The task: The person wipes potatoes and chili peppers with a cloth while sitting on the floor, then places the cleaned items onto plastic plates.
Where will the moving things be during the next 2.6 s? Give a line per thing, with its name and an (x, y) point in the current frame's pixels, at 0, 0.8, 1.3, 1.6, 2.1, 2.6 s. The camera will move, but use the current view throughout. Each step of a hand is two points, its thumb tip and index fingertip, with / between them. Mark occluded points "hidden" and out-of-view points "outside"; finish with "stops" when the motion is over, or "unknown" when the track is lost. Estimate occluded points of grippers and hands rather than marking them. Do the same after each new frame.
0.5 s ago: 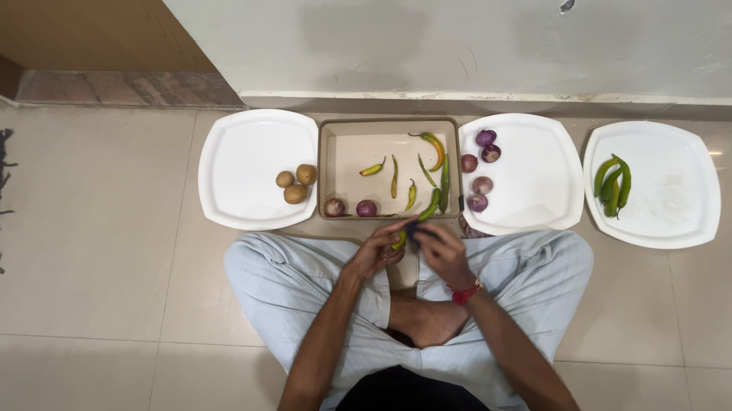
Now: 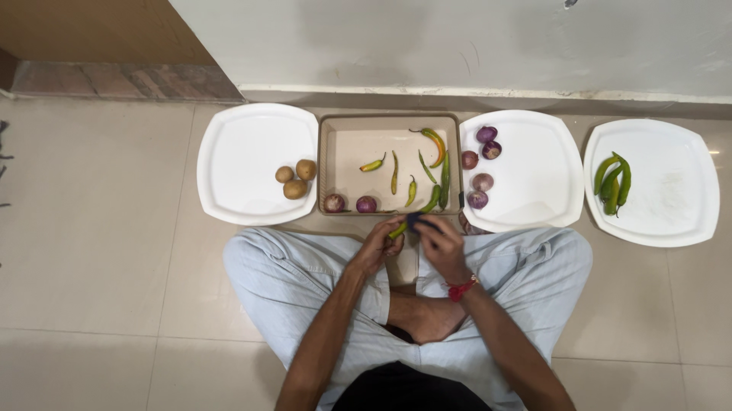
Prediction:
dark blue cloth: (415, 223) (421, 224) (422, 229) (399, 240) (410, 230) (424, 224)
left hand: (397, 222)/(413, 216) (413, 231)/(418, 223) (408, 230)/(413, 231) (393, 219)/(406, 221) (401, 223)/(411, 209) (407, 227)/(419, 217)
right hand: (424, 231)/(418, 222) (427, 229)/(424, 219) (431, 233)/(428, 222) (406, 250)/(401, 243) (420, 240)/(414, 232) (431, 231)/(428, 220)

